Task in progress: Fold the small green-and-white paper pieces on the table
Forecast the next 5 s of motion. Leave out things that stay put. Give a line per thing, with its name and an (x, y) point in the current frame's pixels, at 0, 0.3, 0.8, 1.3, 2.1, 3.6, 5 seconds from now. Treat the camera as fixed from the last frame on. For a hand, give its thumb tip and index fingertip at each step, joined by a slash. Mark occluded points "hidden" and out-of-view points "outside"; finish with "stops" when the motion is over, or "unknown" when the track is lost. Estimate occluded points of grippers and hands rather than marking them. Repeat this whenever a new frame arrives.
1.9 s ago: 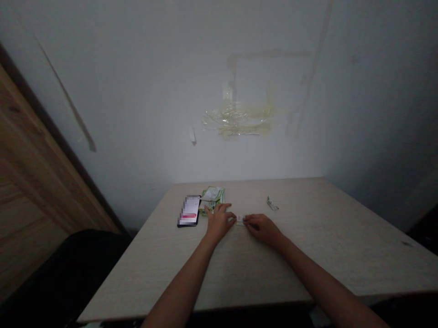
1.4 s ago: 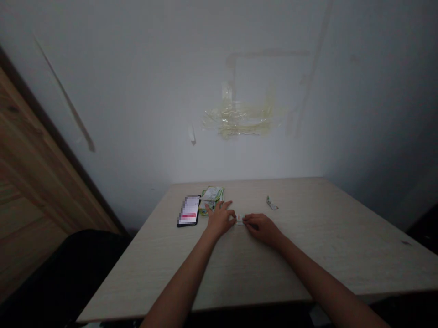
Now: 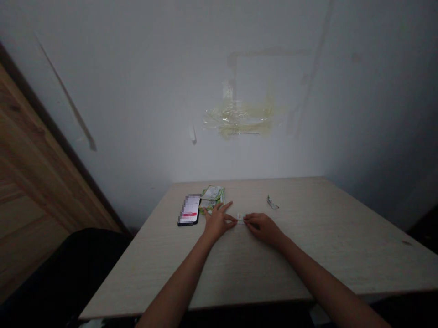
right hand: (248, 224)/(242, 225) (248, 224)/(242, 225) (248, 224)/(242, 225) (248, 224)/(242, 225) (249, 225)/(241, 225) (247, 214)/(245, 212) (248, 219)/(247, 219)

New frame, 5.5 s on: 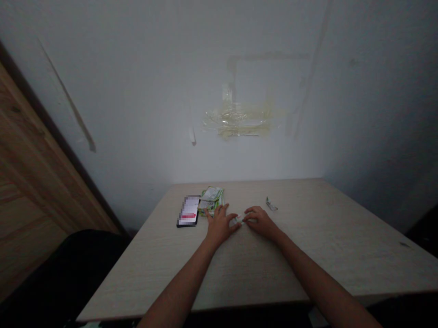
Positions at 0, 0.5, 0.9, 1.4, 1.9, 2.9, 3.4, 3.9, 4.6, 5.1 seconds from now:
left hand: (239, 225)/(237, 216) (239, 228)/(238, 220) (239, 226)/(237, 222) (236, 223)/(236, 222) (236, 221)/(235, 223) stops

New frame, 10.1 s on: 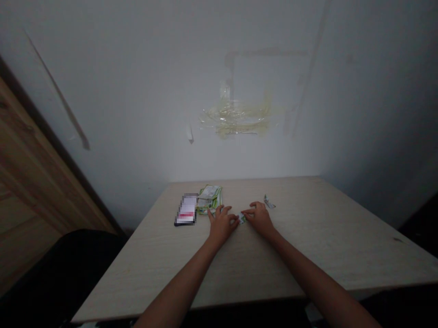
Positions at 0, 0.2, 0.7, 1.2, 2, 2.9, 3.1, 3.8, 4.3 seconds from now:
right hand: (245, 214)/(243, 211) (245, 213)/(243, 211) (244, 215)/(243, 213) (243, 217)/(244, 213) (243, 222)/(243, 213) (243, 221)/(244, 214) (243, 223)/(244, 214) (246, 217)/(244, 215) (246, 216)/(244, 215)

